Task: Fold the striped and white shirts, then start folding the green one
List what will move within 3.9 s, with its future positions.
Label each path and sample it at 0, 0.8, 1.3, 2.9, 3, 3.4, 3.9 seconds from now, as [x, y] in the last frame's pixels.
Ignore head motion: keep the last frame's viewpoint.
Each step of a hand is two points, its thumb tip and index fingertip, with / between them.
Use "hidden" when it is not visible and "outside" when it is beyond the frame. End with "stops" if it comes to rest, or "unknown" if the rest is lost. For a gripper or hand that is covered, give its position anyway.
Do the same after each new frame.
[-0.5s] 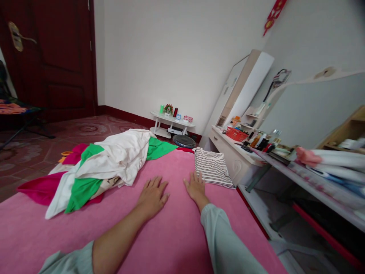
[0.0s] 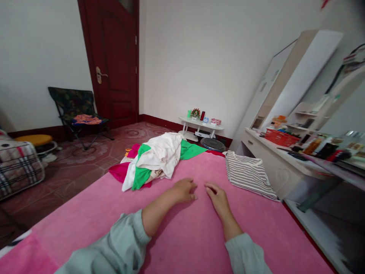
white T-shirt with yellow and pink print: [161, 154] [166, 152] [193, 176] [212, 191] [213, 192] [205, 188] [198, 183]
left hand: [197, 194]/[197, 186] [159, 152]/[161, 148] [225, 220]/[239, 219] [192, 206]/[193, 194] [195, 216]/[195, 201] [182, 191]/[185, 185] [169, 178]/[180, 177]

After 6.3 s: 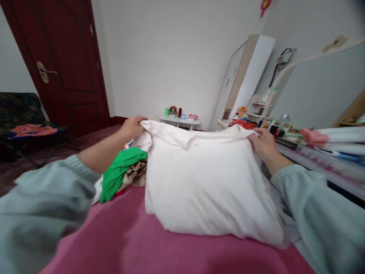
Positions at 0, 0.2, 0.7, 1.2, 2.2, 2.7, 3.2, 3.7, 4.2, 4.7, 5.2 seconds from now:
white T-shirt with yellow and pink print: [205, 181] [197, 179] [197, 181] [194, 181] [188, 222] [195, 210] [193, 202] [192, 201] [192, 202] [192, 203] [195, 206]
left hand: [148, 158]/[149, 150] [157, 162]/[158, 156] [165, 199]/[161, 199] [154, 171]/[151, 171] [110, 250]/[116, 239] [183, 188]/[183, 179] [186, 182]/[184, 174] unknown
right hand: [250, 137]/[252, 136] [238, 159]/[241, 155] [242, 212]/[245, 207] [253, 194]/[252, 192] unknown

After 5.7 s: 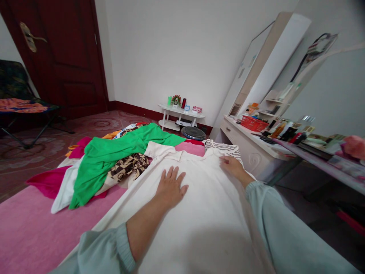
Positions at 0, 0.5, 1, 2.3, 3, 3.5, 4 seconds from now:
white T-shirt with yellow and pink print: [191, 209] [189, 208] [185, 204] [189, 202] [189, 200] [187, 195] [181, 192]
left hand: [187, 185]/[184, 173] [187, 185]/[184, 173] [168, 153]/[171, 142] [179, 155]/[181, 147] [185, 167]/[184, 159] [186, 167]/[182, 157] [186, 166]/[182, 157]
right hand: [224, 164]/[222, 160] [196, 174]/[194, 169] [200, 174]/[196, 172] [200, 174]/[197, 172] [210, 160]/[208, 158] [210, 149]/[207, 145] [173, 147]/[172, 144]

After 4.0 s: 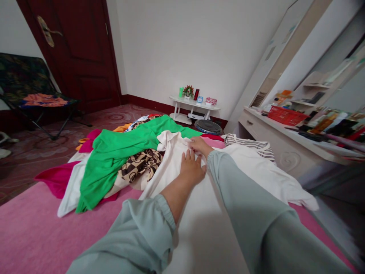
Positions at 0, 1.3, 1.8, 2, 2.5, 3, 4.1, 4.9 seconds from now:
white T-shirt with yellow and pink print: [205, 199] [225, 273] [225, 273] outside outside [246, 228] [240, 219] outside
left hand: [207, 165]/[200, 154] [206, 177]/[197, 162] outside/[175, 238] [122, 257]/[130, 233] outside [173, 154]/[172, 138] [223, 140]/[219, 140] outside
right hand: [190, 142]/[188, 138] [232, 189]/[235, 177] [207, 197]/[205, 184] [208, 196]/[204, 186] [188, 206]/[185, 190] [174, 240]/[169, 209] unknown

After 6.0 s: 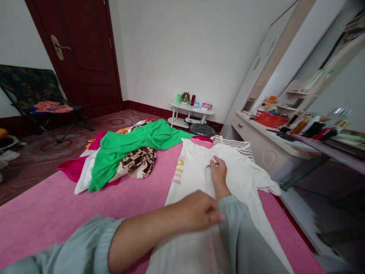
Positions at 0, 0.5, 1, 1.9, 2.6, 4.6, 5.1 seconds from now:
left hand: [219, 223]/[214, 222] [198, 181]/[195, 168] [198, 180]/[195, 168] [198, 181]/[197, 170] unknown
right hand: [213, 160]/[213, 157] [210, 150]/[209, 150] [208, 147]/[209, 149] [214, 154]/[219, 155] [204, 140]/[206, 142] [193, 151]/[197, 148] [213, 147]/[213, 147]

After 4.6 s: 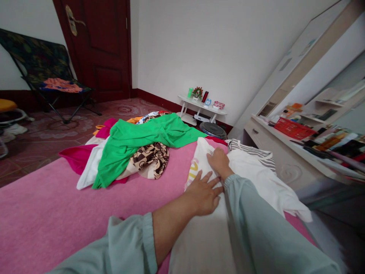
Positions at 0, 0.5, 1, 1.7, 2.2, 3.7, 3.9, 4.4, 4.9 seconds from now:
white T-shirt with yellow and pink print: [222, 205] [222, 208] [223, 208] [226, 205] [226, 218] [227, 221] [226, 219] stops
left hand: [221, 198]/[226, 189] [222, 199]/[227, 189] [222, 198]/[227, 189] [221, 198]/[227, 189] [214, 184]/[220, 182] [226, 144]/[222, 140] [221, 150]/[218, 143] [215, 149]/[216, 147] [222, 175]/[220, 160]
right hand: [208, 153]/[213, 151] [234, 152]/[233, 152] [249, 158]/[248, 156] [221, 166]/[220, 160] [225, 177]/[220, 175] [240, 181]/[237, 179] [239, 183]/[236, 179] [235, 178]/[231, 177] [231, 177]/[227, 178]

